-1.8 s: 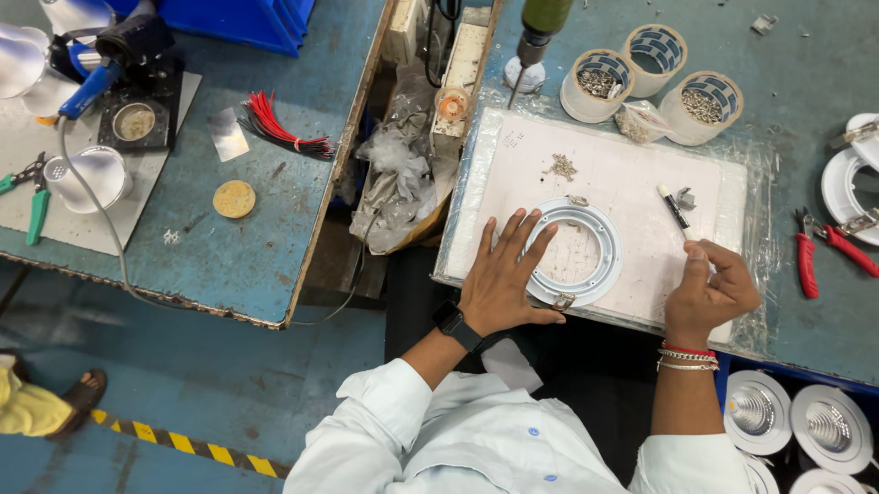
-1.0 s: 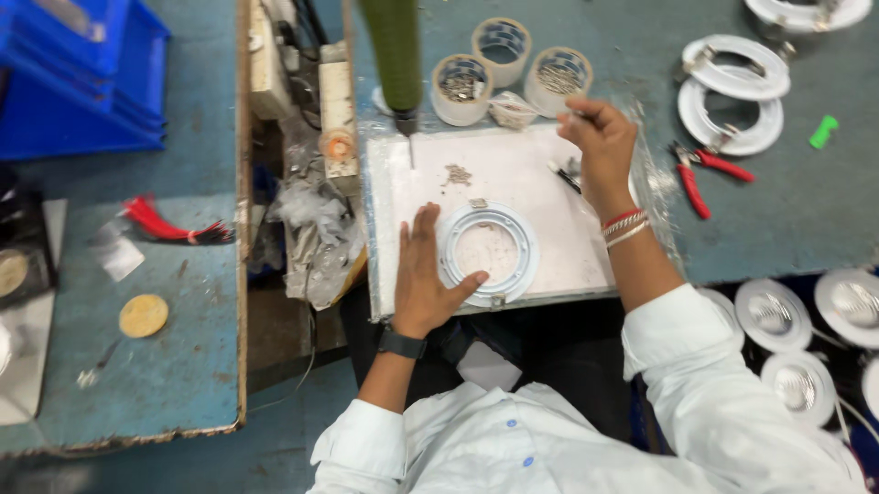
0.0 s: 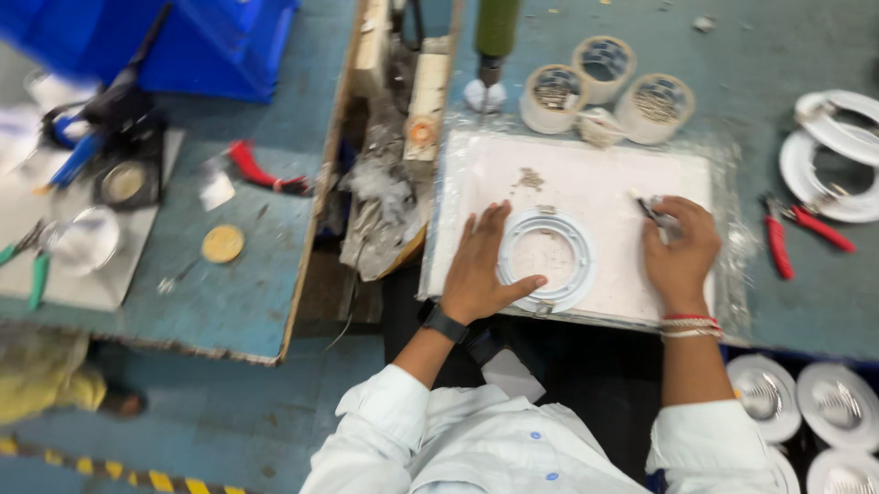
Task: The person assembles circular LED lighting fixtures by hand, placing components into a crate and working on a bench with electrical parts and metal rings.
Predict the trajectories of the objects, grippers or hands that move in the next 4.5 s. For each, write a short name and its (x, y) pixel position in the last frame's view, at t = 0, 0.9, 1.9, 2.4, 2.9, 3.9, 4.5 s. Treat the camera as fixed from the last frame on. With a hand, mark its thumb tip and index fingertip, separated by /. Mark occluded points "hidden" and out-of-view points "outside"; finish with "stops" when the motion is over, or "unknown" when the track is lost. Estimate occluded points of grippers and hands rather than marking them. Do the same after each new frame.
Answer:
small grey metal piece: (668, 222) (673, 206) (705, 209) (699, 206) (700, 211) (678, 209) (688, 209)
left hand: (544, 281)/(504, 203) (485, 205)/(438, 158) (493, 216)/(456, 170) unknown
right hand: (652, 223)/(658, 210) (660, 217)/(665, 203) (688, 213)/(698, 207) (677, 221)/(692, 201) (680, 216)/(694, 202) (651, 219)/(673, 201) (362, 307)/(345, 260)

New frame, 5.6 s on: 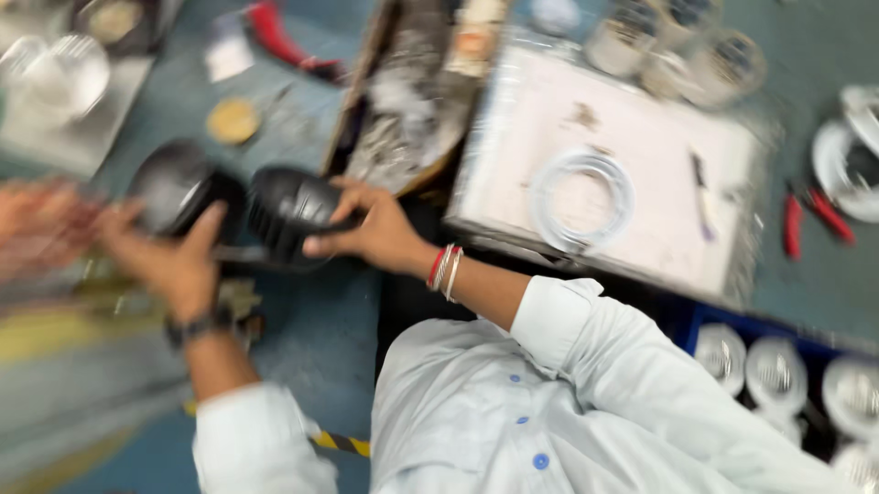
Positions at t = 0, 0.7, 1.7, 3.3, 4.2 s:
black finned LED housing: (185, 196) (730, 196) (780, 248) (752, 231) (734, 224)
black finned LED housing: (297, 214) outside (816, 201) hidden hidden
left hand: (216, 214)/(136, 205) (676, 272)/(698, 179) (712, 295)/(784, 222) (703, 275)/(745, 219) (706, 274)/(729, 215)
right hand: (321, 244)/(347, 226) (851, 215)/outside (801, 228)/(838, 207) (809, 238)/(812, 234) (749, 231)/(765, 209)

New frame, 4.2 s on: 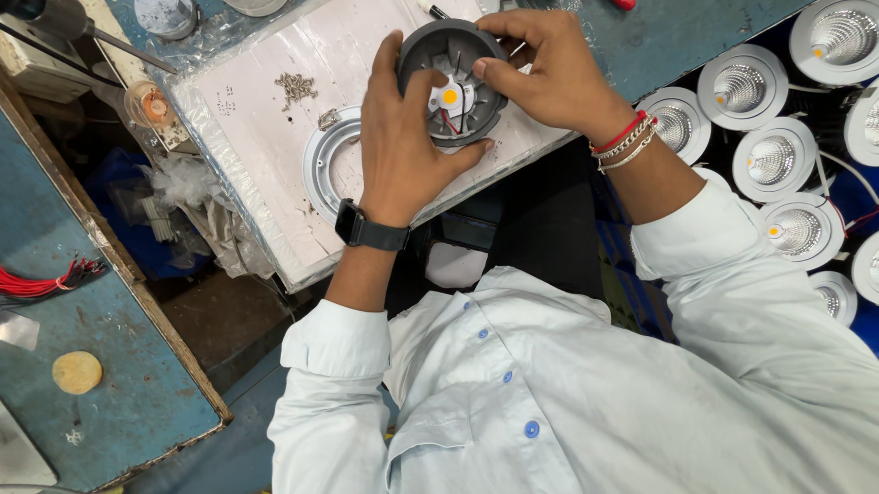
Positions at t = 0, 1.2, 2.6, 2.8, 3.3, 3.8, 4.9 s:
black finned LED housing: (453, 82) (463, 95) (459, 112) (465, 107) (470, 85) (444, 84) (434, 80)
left hand: (483, 144)/(441, 78) (477, 149)/(477, 109) (488, 145)/(462, 97) (491, 139)/(460, 100) (463, 128)/(467, 61) (477, 125)/(483, 96) (466, 126)/(464, 107)
right hand: (481, 66)/(477, 27) (492, 71)/(480, 38) (494, 84)/(476, 47) (509, 85)/(486, 30) (477, 123)/(485, 100) (488, 102)/(480, 82) (484, 76)/(462, 56)

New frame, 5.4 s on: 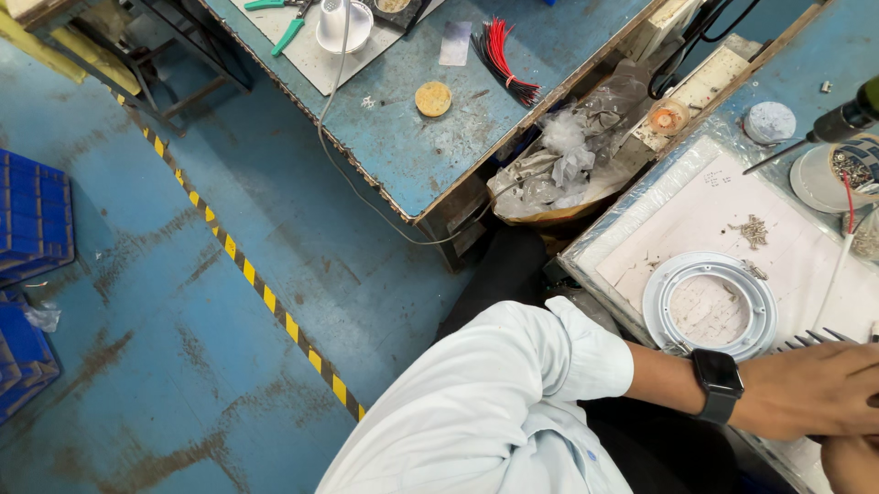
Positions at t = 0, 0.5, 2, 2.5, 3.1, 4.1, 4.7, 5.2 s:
black finned LED housing: (827, 351) outside outside outside outside outside outside outside
left hand: (836, 404)/(873, 405) (864, 417)/outside (845, 401)/outside (849, 410)/outside (843, 413)/outside (841, 411)/outside (863, 422)/outside outside
right hand: (827, 392)/(849, 384) (854, 392)/outside outside outside outside outside outside outside

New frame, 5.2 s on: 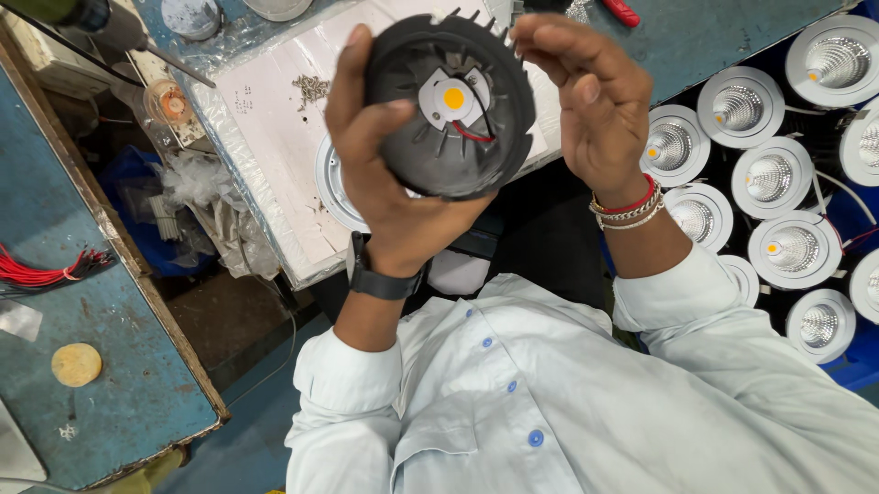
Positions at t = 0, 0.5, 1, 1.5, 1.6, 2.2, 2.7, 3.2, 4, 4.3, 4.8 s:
black finned LED housing: (448, 104) (340, 108) (401, 119) (535, 166) (541, 169) (494, 140) (490, 130) (486, 126) stops
left hand: (515, 138)/(410, 95) (258, 174)/(320, 111) (337, 174)/(383, 104) (548, 242)/(481, 131) (563, 233)/(505, 135) (517, 176)/(489, 107) (518, 167)/(501, 121) (515, 157)/(504, 116) (521, 163)/(501, 106) (521, 168)/(500, 106) (511, 163)/(495, 100)
right hand: (582, 89)/(544, 30) (497, 174)/(507, 103) (498, 171)/(506, 118) (526, 187)/(520, 164) (516, 198)/(506, 175) (515, 145)/(518, 124) (496, 151)/(504, 125) (493, 143)/(490, 114) (493, 148)/(506, 141) (490, 142)/(508, 145) (499, 140)/(505, 134)

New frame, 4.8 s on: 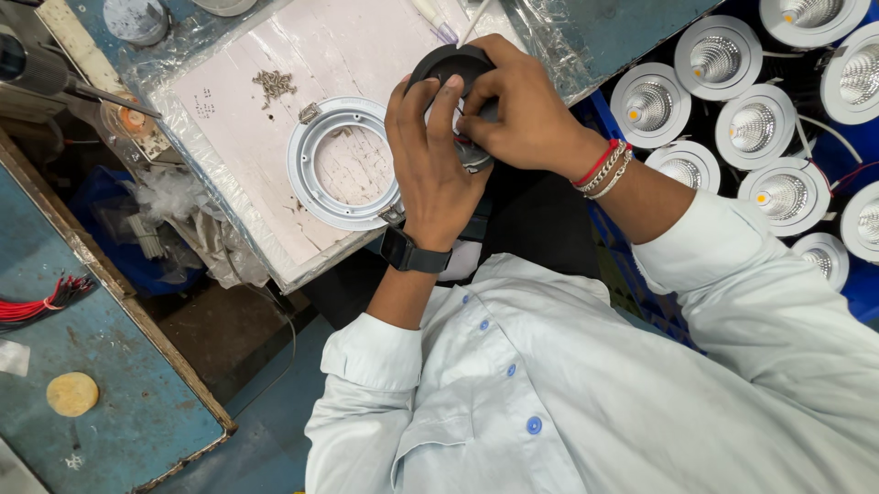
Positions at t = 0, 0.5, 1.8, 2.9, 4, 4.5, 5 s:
black finned LED housing: (455, 107) (455, 106) (463, 104) (451, 108) (456, 132) (450, 123) (437, 137)
left hand: (482, 147)/(454, 84) (490, 145)/(451, 82) (495, 137)/(449, 67) (484, 148)/(438, 67) (478, 189)/(417, 94) (95, 158)/outside outside
right hand: (468, 125)/(473, 117) (469, 106)/(475, 94) (465, 95)/(489, 55) (442, 98)/(442, 48) (467, 124)/(441, 73) (446, 127)/(431, 58) (438, 147)/(421, 65)

